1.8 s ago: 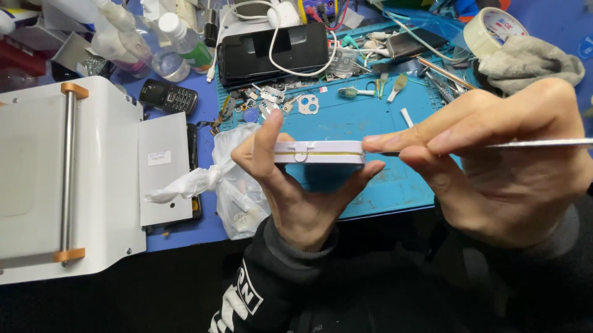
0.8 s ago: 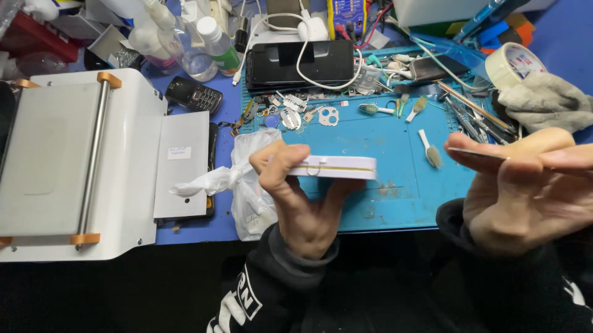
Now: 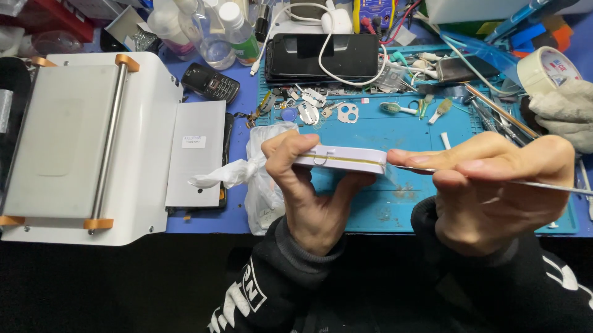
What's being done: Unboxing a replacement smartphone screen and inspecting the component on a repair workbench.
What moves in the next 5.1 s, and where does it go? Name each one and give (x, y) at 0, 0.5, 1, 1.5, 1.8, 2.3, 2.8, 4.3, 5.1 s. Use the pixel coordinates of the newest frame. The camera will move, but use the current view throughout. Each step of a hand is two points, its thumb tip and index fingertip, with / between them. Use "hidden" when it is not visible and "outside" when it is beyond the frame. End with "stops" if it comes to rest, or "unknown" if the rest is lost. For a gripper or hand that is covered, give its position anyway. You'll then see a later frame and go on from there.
white screen box with yellow stripe: (337, 160) (341, 160) (345, 163) (343, 163) (347, 169) (345, 170) (335, 169) (356, 168) (362, 171)
metal scalpel: (491, 179) (495, 188) (506, 198) (510, 200) (505, 210) (502, 208) (501, 202) (521, 198) (527, 191)
clear plastic wrap: (337, 160) (341, 160) (345, 163) (343, 163) (347, 169) (345, 170) (335, 169) (356, 168) (362, 171)
left hand: (371, 172)/(307, 144) (373, 173)/(311, 145) (373, 172)/(313, 145) (373, 174)/(312, 149) (380, 180)/(320, 151) (377, 179)/(317, 152) (370, 174)/(309, 152) (395, 184)/(338, 151) (393, 183)/(339, 150)
right hand: (452, 171)/(481, 153) (484, 192)/(472, 176) (449, 182)/(482, 168) (461, 190)/(492, 172) (497, 211)/(484, 191) (506, 209)/(490, 193) (517, 202)/(479, 188) (485, 203)/(478, 193) (499, 193)/(479, 186)

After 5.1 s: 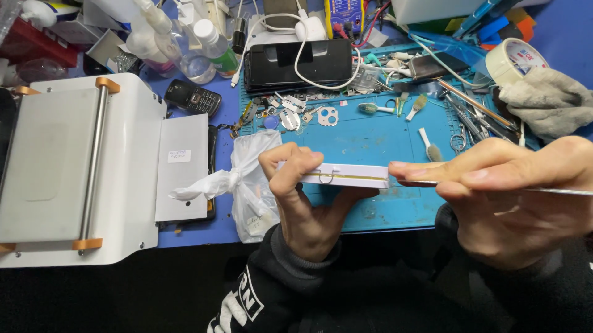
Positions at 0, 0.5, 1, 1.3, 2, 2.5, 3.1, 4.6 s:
white screen box with yellow stripe: (339, 176) (343, 170) (362, 179) (385, 185) (396, 184) (307, 174) (330, 172) (322, 172)
metal scalpel: (491, 187) (495, 187) (513, 192) (527, 174) (534, 173) (540, 173) (460, 179) (478, 193)
clear plastic wrap: (339, 176) (343, 170) (362, 179) (385, 185) (396, 184) (307, 174) (330, 172) (322, 172)
left hand: (372, 185)/(314, 157) (376, 183)/(317, 152) (387, 193)/(337, 158) (401, 204)/(381, 173) (415, 203)/(389, 167) (344, 178)/(263, 157) (325, 169)/(273, 141) (309, 172)/(256, 146)
right hand: (466, 190)/(448, 184) (457, 178)/(456, 168) (445, 182)/(469, 161) (462, 199)/(479, 188) (467, 191)/(485, 183) (498, 163)/(490, 171) (382, 169)/(412, 153) (414, 189)/(429, 179)

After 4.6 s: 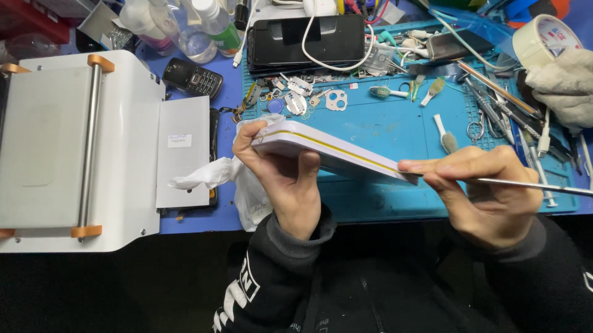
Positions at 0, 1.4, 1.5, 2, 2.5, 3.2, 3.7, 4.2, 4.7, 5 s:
white screen box with yellow stripe: (332, 155) (388, 126) (381, 127) (363, 132) (364, 138) (375, 142) (374, 146) (377, 151) (374, 146) (364, 149)
clear plastic wrap: (332, 155) (388, 126) (381, 127) (363, 132) (365, 130) (379, 134) (377, 137) (379, 143) (373, 139) (363, 141)
left hand: (318, 155)/(261, 126) (395, 136)/(342, 66) (352, 119)/(330, 65) (327, 107)/(330, 87) (330, 105)/(325, 97) (342, 134)/(352, 113) (337, 132)/(349, 105) (330, 137)/(345, 121) (327, 132)/(329, 120) (334, 133)/(333, 119)
right hand: (429, 176)/(448, 166) (437, 122)/(450, 70) (425, 103)/(435, 57) (409, 89)/(413, 78) (411, 110)/(431, 104) (400, 125)/(442, 93) (412, 120)/(441, 96) (416, 110)/(435, 104) (401, 110)/(430, 85) (393, 110)/(423, 81)

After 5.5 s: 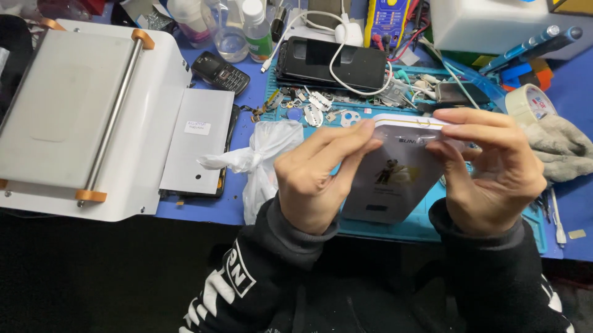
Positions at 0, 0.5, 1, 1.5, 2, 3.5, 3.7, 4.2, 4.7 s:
white screen box with yellow stripe: (396, 167) (406, 166) (409, 170) (411, 195) (413, 197) (409, 212) (381, 206) (397, 195) (403, 193)
metal scalpel: hidden hidden hidden hidden (481, 190) (481, 190) (481, 190) (481, 190) (495, 202)
clear plastic wrap: (396, 161) (404, 161) (408, 166) (411, 195) (413, 199) (409, 212) (381, 206) (397, 195) (403, 193)
left hand: (366, 142)/(367, 126) (368, 130)/(365, 121) (383, 140)/(379, 124) (375, 207)/(411, 177) (371, 195)/(408, 178) (401, 213)/(428, 181) (442, 213)/(445, 186) (431, 214)/(439, 180) (400, 215)/(392, 176)
right hand: (434, 137)/(457, 122) (402, 153)/(438, 119) (410, 165)/(465, 123) (454, 204)/(493, 177) (451, 203)/(455, 195) (458, 207)/(445, 205) (451, 200)/(442, 199) (480, 185)/(479, 177) (490, 218)/(495, 210)

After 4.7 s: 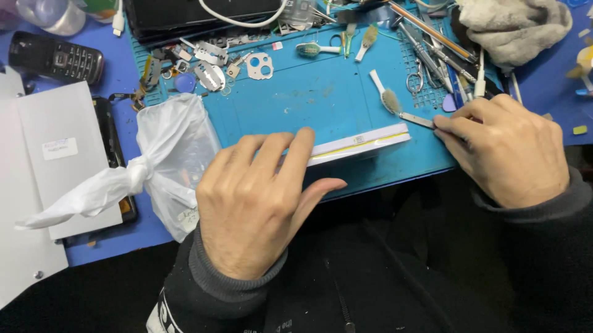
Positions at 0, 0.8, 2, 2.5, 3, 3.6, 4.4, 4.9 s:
white screen box with yellow stripe: (324, 155) (302, 175) (274, 180) (275, 180) (271, 180) (270, 181) (290, 175) (304, 172)
metal scalpel: (440, 125) (382, 151) (266, 161) (178, 190) (187, 200) (187, 202) (397, 131) (471, 112)
clear plastic wrap: (324, 155) (302, 175) (274, 180) (275, 180) (271, 180) (270, 181) (290, 175) (304, 172)
left hand: (328, 182)/(303, 138) (297, 192)/(263, 148) (266, 192)/(188, 139) (264, 192)/(188, 138) (264, 192)/(187, 138) (260, 194)/(186, 139) (269, 194)/(249, 175) (271, 189)/(254, 171)
right hand: (439, 135)/(444, 124) (383, 142)/(395, 122) (341, 110)/(342, 128) (262, 152)/(264, 142) (266, 159)/(261, 150) (270, 166)/(268, 146) (403, 122)/(382, 129) (441, 117)/(416, 135)

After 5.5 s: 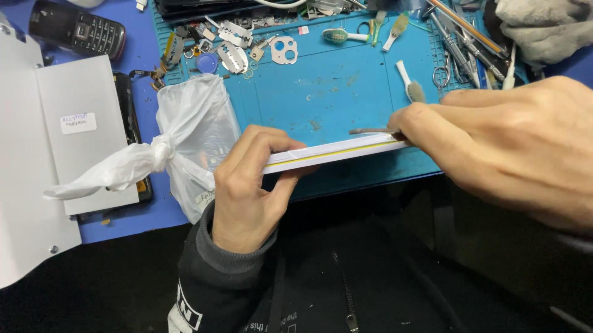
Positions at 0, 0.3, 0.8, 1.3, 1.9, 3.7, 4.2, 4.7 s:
white screen box with yellow stripe: (338, 153) (348, 150) (353, 154) (376, 123) (362, 111) hidden hidden (434, 87)
metal scalpel: (394, 131) (580, 54) (559, 70) hidden hidden hidden hidden hidden
clear plastic wrap: (338, 153) (348, 150) (353, 151) (377, 118) (362, 111) outside outside hidden
left hand: (302, 164)/(294, 146) (299, 164)/(290, 147) (317, 168)/(305, 130) (312, 150)/(304, 128) (307, 167)/(299, 108) unknown
right hand: (450, 150)/(408, 117) (530, 87)/(517, 86) (559, 91)/(559, 85) (486, 138)/(553, 76) (491, 37)/(458, 23) unknown

